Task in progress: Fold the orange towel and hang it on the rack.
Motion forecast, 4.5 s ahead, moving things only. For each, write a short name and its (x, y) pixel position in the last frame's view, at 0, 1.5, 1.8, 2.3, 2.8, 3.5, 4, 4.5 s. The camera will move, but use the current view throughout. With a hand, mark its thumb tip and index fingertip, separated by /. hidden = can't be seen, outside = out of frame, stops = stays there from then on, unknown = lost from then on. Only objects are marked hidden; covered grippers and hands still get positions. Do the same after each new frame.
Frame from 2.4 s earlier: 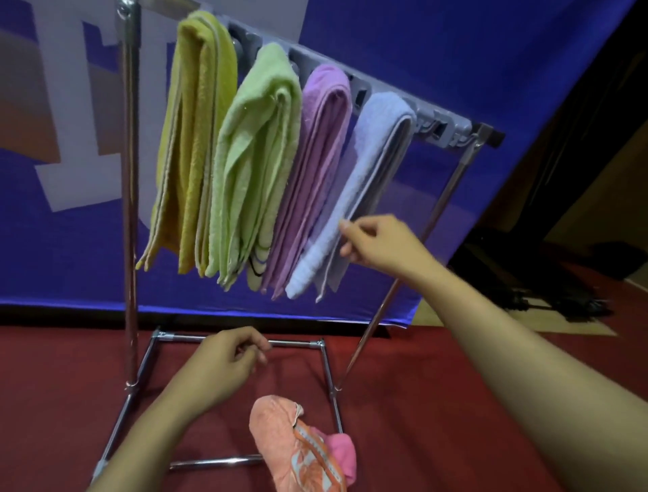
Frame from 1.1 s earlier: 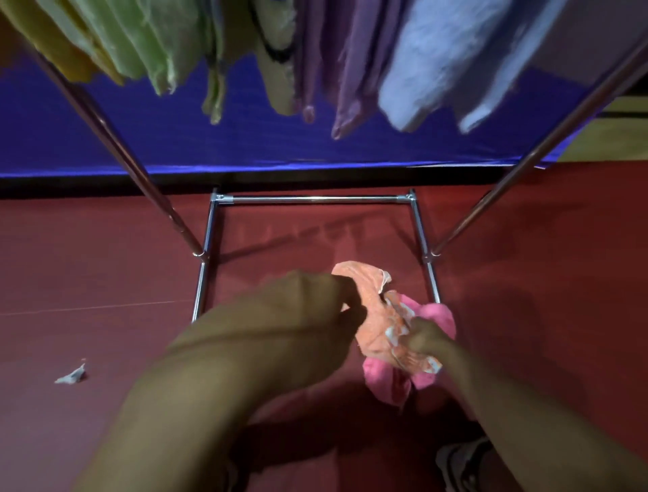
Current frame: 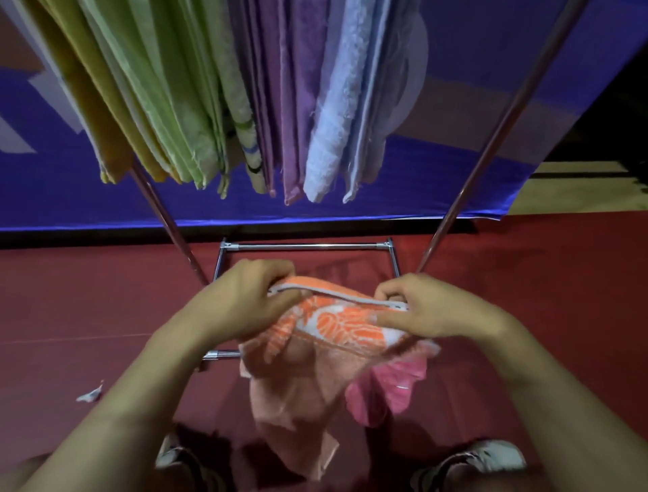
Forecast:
orange towel: (309, 360) (307, 339) (308, 341) (304, 345) (312, 333) (287, 306) (264, 302) (291, 337)
left hand: (308, 291)/(274, 295) (321, 283)/(332, 281) (338, 271)/(317, 296) (328, 279)/(305, 300) (280, 249)/(296, 268) (289, 263)/(328, 225) (202, 193)/(204, 163) (297, 315)/(284, 308)
right hand: (367, 320)/(387, 320) (343, 248)/(323, 237) (338, 257)/(317, 239) (325, 264)/(312, 247) (343, 266)/(325, 236) (326, 257)/(339, 218) (316, 358)/(323, 354) (297, 287)/(290, 292)

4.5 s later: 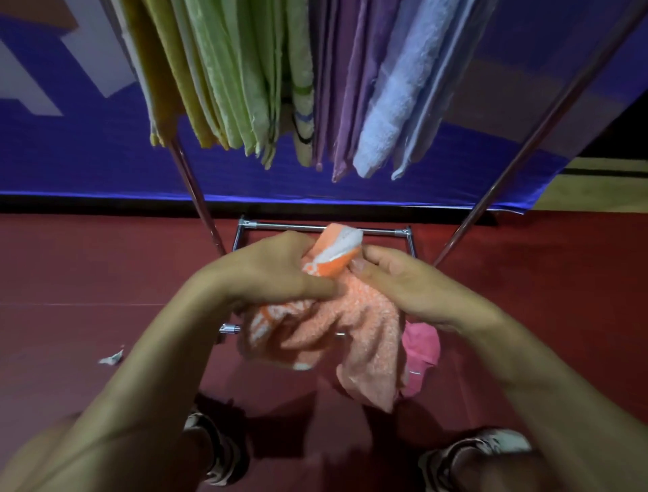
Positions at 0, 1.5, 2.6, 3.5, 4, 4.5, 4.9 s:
orange towel: (339, 309) (311, 299) (323, 265) (347, 354) (338, 327) (359, 303) (378, 300)
left hand: (340, 290)/(326, 282) (287, 272)/(281, 265) (334, 213)/(337, 230) (301, 173)/(388, 242) unknown
right hand: (343, 261)/(330, 267) (376, 313)/(381, 312) (347, 294)/(345, 284) (379, 229)/(373, 249) (395, 219)/(372, 218) (431, 194)/(407, 196) (395, 206)/(389, 204)

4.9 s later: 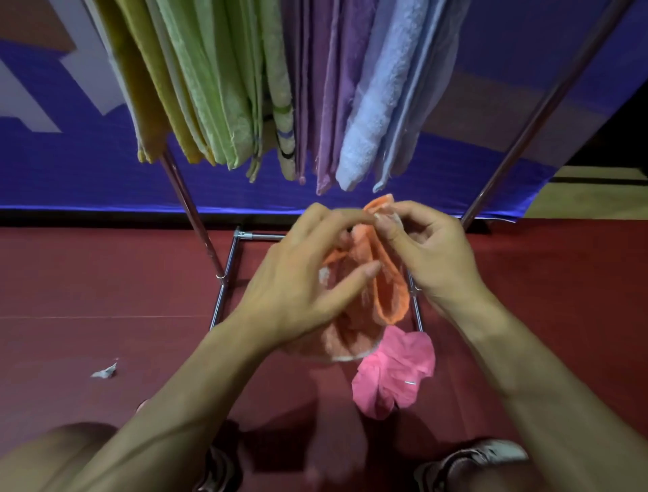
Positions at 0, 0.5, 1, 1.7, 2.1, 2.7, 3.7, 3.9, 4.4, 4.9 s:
orange towel: (359, 309) (364, 319) (332, 287) (347, 318) (340, 323) (343, 325) (345, 305) (331, 325) (324, 311) (338, 321)
left hand: (378, 269)/(375, 228) (364, 288)/(328, 290) (308, 229)/(296, 207) (354, 237)/(351, 240) (354, 250)/(360, 234) (337, 272)/(358, 238) (267, 251)/(298, 213) (288, 249)/(313, 199) (311, 274)/(296, 283) (301, 263)/(311, 272)
right hand: (376, 218)/(370, 216) (416, 196)/(413, 192) (406, 208)/(410, 202) (355, 237)/(362, 233) (351, 246)/(360, 242) (359, 243)/(364, 250) (413, 220)/(401, 230) (347, 268)/(332, 284) (358, 251)/(343, 259) (351, 266)/(342, 270)

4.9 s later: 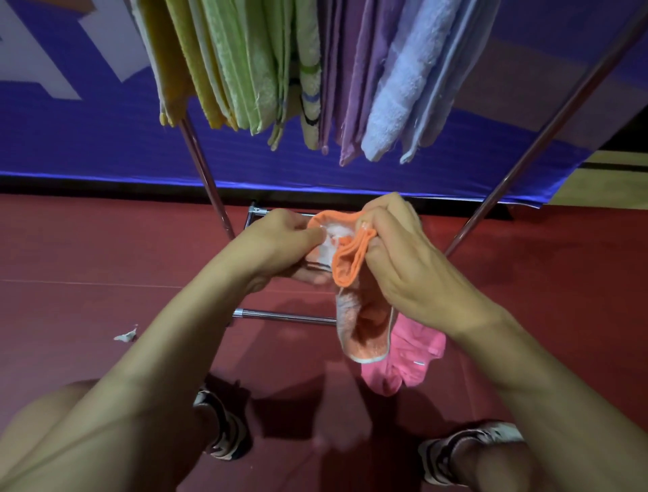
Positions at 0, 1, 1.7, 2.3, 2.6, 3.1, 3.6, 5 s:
orange towel: (356, 294) (346, 300) (335, 295) (375, 277) (366, 257) (375, 285) (359, 253) (279, 265)
left hand: (321, 235)/(330, 245) (331, 225)/(343, 230) (272, 217)/(276, 224) (190, 301)/(185, 320) (178, 281)/(178, 279) (239, 240)/(251, 238) (352, 240)/(349, 253) (206, 135)/(224, 141)
right hand: (373, 239)/(364, 243) (371, 252)/(357, 252) (456, 200)/(451, 193) (582, 246)/(583, 239) (586, 250)/(578, 237) (540, 197)/(527, 188) (341, 280)/(328, 250) (305, 386)/(265, 403)

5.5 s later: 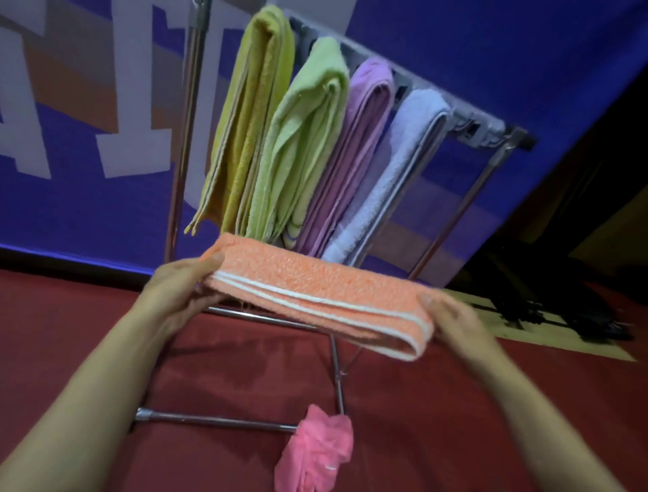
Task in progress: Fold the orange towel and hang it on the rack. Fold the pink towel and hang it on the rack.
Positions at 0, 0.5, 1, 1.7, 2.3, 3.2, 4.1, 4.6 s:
orange towel: (319, 294) (470, 221) (454, 160) (435, 196) (409, 242) stops
pink towel: (315, 451) (315, 451) (315, 451) (315, 451) (315, 451) (319, 440) (336, 364) (303, 362)
left hand: (223, 259)/(223, 267) (351, 327)/(342, 326) (325, 317)/(323, 324) (313, 345)/(311, 348) (313, 349)/(310, 355) (289, 366)/(274, 369) (332, 366)/(341, 341) (333, 334)/(309, 345)
right hand: (418, 297)/(405, 301) (485, 97)/(480, 129) (455, 96)/(472, 122) (454, 85)/(470, 98) (457, 253)/(451, 245) (286, 481)/(284, 485) (337, 352)/(325, 325) (314, 338)/(312, 329)

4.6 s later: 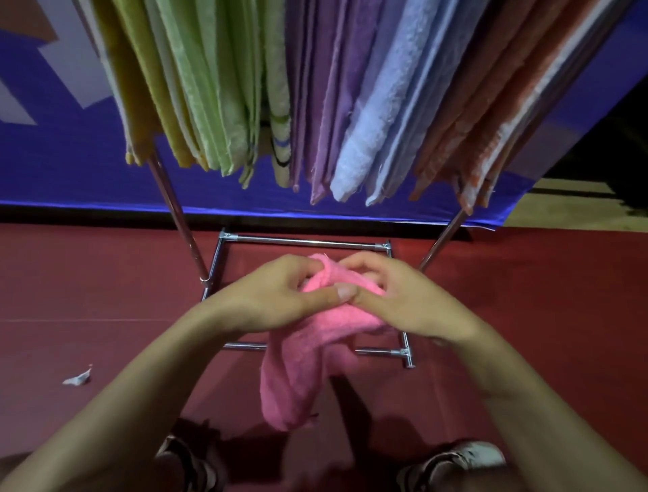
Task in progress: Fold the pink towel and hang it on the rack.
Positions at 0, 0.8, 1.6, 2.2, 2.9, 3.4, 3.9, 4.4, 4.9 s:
pink towel: (314, 335) (340, 320) (345, 330) (341, 330) (340, 333) (341, 340) (344, 331) (337, 321) (336, 308)
left hand: (357, 290)/(330, 300) (267, 202)/(271, 211) (347, 251)/(350, 256) (350, 264)/(363, 231) (350, 267)/(367, 233) (364, 275)/(377, 246) (357, 256)/(369, 245) (305, 260)/(325, 258) (297, 248)/(305, 231)
right hand: (336, 291)/(336, 274) (391, 323)/(416, 326) (370, 261)/(361, 258) (379, 239)/(362, 245) (371, 244)/(358, 252) (376, 247)/(362, 248) (374, 254)/(361, 248) (372, 292)/(393, 307) (393, 261)/(404, 259)

